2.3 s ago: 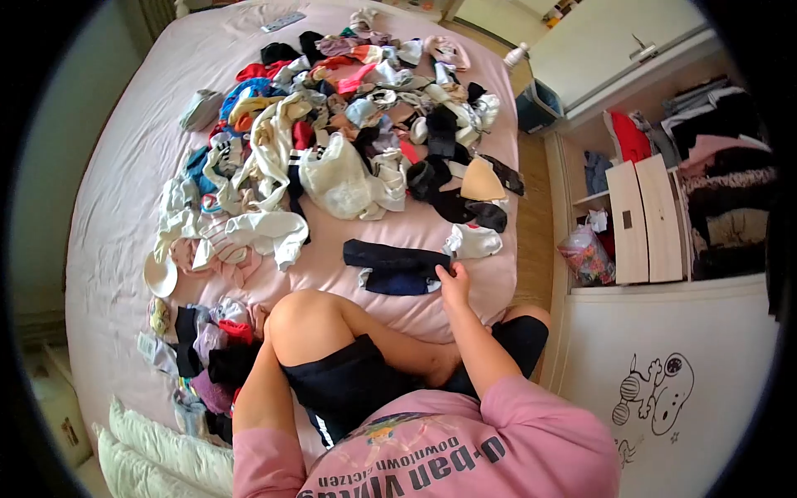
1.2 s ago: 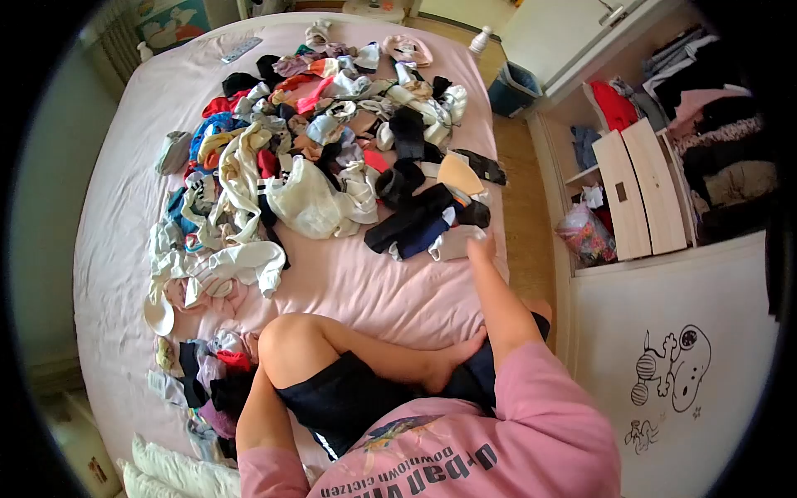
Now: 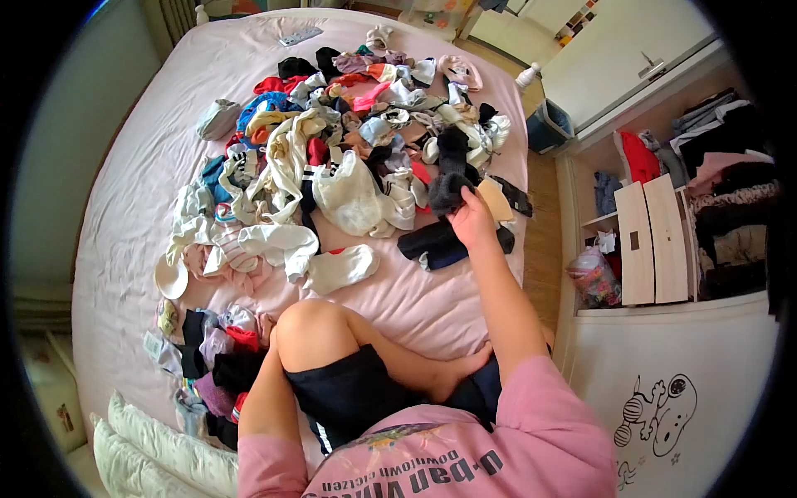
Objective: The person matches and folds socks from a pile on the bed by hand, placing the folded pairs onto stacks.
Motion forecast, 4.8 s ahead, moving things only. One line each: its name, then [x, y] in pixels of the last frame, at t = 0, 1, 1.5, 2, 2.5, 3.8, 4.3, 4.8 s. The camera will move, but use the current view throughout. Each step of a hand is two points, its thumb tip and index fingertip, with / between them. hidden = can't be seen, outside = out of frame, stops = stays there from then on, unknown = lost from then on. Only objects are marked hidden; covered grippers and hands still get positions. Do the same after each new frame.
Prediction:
dark gray sock with navy toe: [448, 192] [478, 341] [480, 351] [462, 339] [469, 331] [459, 353] [474, 349] [498, 323]
left hand: [298, 313]/[296, 311] [468, 341]/[466, 330] [477, 347]/[471, 321] [455, 344]/[456, 301] [443, 324]/[444, 289] [440, 342]/[449, 335] [466, 351]/[474, 342] [425, 315]/[423, 316]
right hand: [465, 186]/[455, 178] [493, 354]/[497, 350] [495, 373]/[510, 315] [465, 345]/[481, 316] [464, 354]/[471, 323] [479, 345]/[478, 319] [514, 327]/[490, 323] [571, 304]/[567, 301]

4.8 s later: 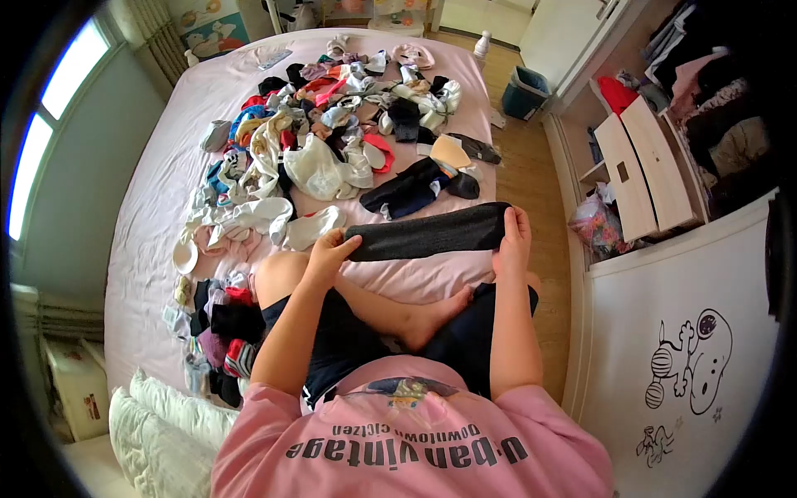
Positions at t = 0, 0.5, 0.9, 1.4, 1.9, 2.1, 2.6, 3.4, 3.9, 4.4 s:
dark gray sock with navy toe: [426, 234] [418, 238] [430, 256] [460, 248] [453, 238] [426, 242] [389, 241] [400, 242] [412, 242] [412, 242]
left hand: [356, 234]/[357, 237] [337, 228]/[335, 230] [362, 254]/[361, 255] [335, 244]/[333, 233] [394, 248]/[402, 250] [376, 238]/[384, 234] [323, 218]/[326, 216] [389, 272]/[390, 238] [384, 236]/[382, 232] [371, 213]/[370, 213]
right hand: [511, 210]/[507, 209] [505, 220]/[502, 218] [509, 230]/[505, 232] [522, 232]/[517, 232] [491, 210]/[481, 210] [494, 208]/[487, 210] [452, 245]/[455, 233] [421, 253]/[428, 227] [430, 178]/[431, 177] [407, 127]/[408, 122]

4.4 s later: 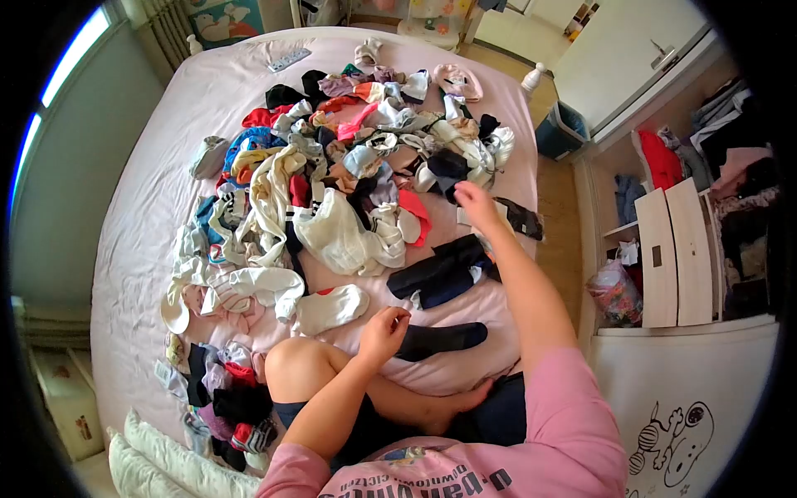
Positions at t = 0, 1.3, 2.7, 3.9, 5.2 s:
dark gray sock with black toe: [447, 172] [448, 393] [441, 391] [461, 467] [469, 401]
left hand: [407, 319]/[405, 316] [427, 404]/[430, 389] [430, 404]/[412, 357] outside/[487, 472] [366, 409]/[347, 404]
right hand: [455, 194]/[456, 186] [474, 413]/[476, 382] [452, 398]/[463, 372] [428, 442]/[417, 427] [573, 372]/[567, 368]

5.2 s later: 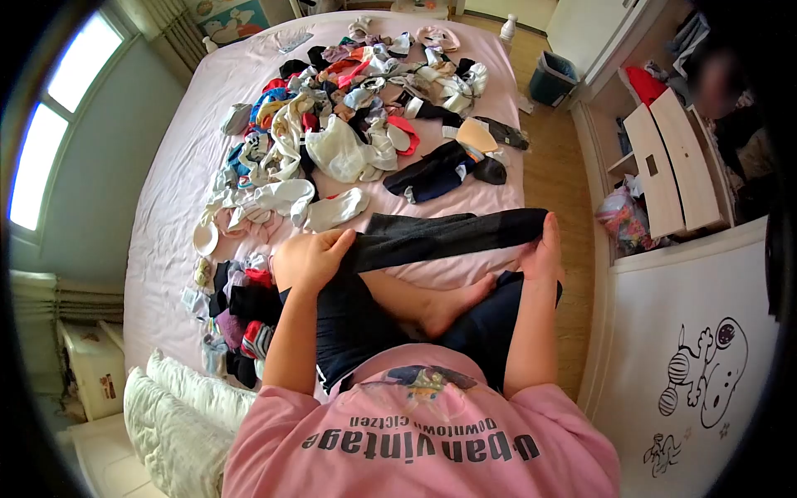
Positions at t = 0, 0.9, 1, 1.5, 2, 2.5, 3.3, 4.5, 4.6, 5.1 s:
dark gray sock with navy toe: [415, 224] [415, 224] [415, 224] [415, 224] [415, 224] [415, 224] [415, 224] [427, 207] stops
dark gray sock with black toe: [442, 239] [405, 254] [404, 261] [413, 265] [427, 255] [432, 258] [430, 255] [425, 256] [425, 256] [424, 247]
left hand: [344, 234]/[333, 242] [323, 256]/[322, 247] [348, 262]/[350, 249] [378, 268]/[364, 266] [385, 259]/[378, 248] [394, 251]/[389, 239] [386, 248]/[385, 238] [379, 216]/[365, 215] [391, 240]/[378, 237] [388, 237]/[379, 229]
right hand: [546, 214]/[539, 210] [494, 247]/[503, 224] [477, 251]/[482, 225] [460, 274]/[460, 261] [486, 244]/[487, 244] [478, 256]/[483, 255] [484, 242]/[486, 238] [484, 204]/[485, 207] [477, 222]/[478, 222] [474, 240]/[479, 233]

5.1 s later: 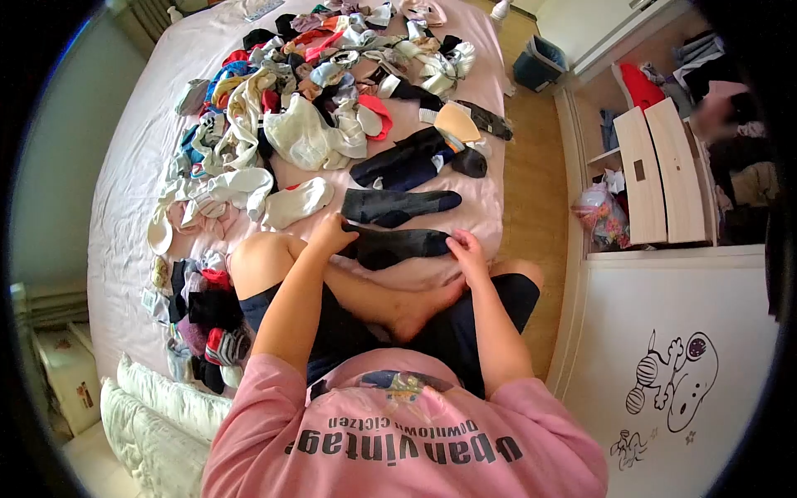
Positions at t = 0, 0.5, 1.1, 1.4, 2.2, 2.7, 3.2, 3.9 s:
dark gray sock with navy toe: [398, 205] [398, 205] [404, 198] [422, 199] [429, 243] [424, 245] [443, 273] [461, 294]
dark gray sock with black toe: [394, 247] [412, 222] [404, 205] [412, 209] [398, 267] [392, 260] [385, 247] [413, 267]
left hand: [355, 235]/[345, 225] [364, 218]/[359, 209] [356, 198]/[346, 180] [411, 212]/[412, 171] [418, 247]/[407, 230] [391, 224]/[379, 212] [416, 237]/[411, 225] [385, 238]/[382, 218]
right hand: [448, 241]/[454, 231] [472, 208]/[472, 206] [453, 190]/[459, 183] [437, 201]/[433, 177] [439, 240]/[442, 227] [436, 243]/[448, 213] [463, 218]/[460, 203] [465, 234]/[468, 218]

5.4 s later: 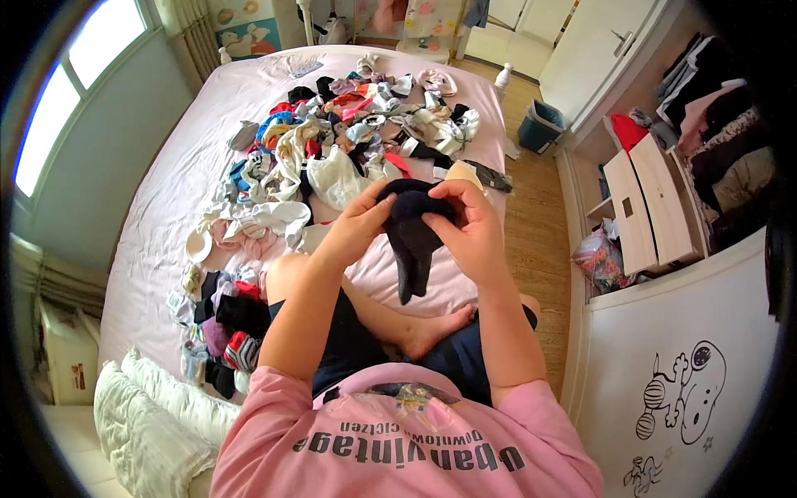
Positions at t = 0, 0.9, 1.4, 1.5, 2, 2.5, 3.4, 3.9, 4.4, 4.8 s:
dark gray sock with navy toe: [417, 237] [445, 232] [435, 239] [435, 242] [430, 241] [437, 249] [442, 255] [441, 259] [438, 260] [485, 223]
dark gray sock with black toe: [410, 243] [440, 243] [428, 249] [428, 252] [402, 260] [418, 259] [424, 262] [424, 268] [421, 270] [433, 287]
left hand: [393, 194]/[408, 184] [440, 250]/[444, 227] [424, 229]/[453, 230] [420, 231]/[452, 234] [423, 256]/[431, 241] [419, 268]/[416, 245] [401, 236]/[403, 230] [423, 256]/[425, 246] [416, 250]/[418, 241] [435, 273]/[428, 236]
right hand: [427, 219]/[434, 192] [460, 178]/[464, 170] [485, 191]/[463, 179] [474, 206]/[463, 191] [430, 271]/[432, 244] [429, 272]/[439, 253] [452, 261]/[450, 260] [463, 246]/[478, 224] [459, 249]/[460, 244] [507, 209]/[499, 201]

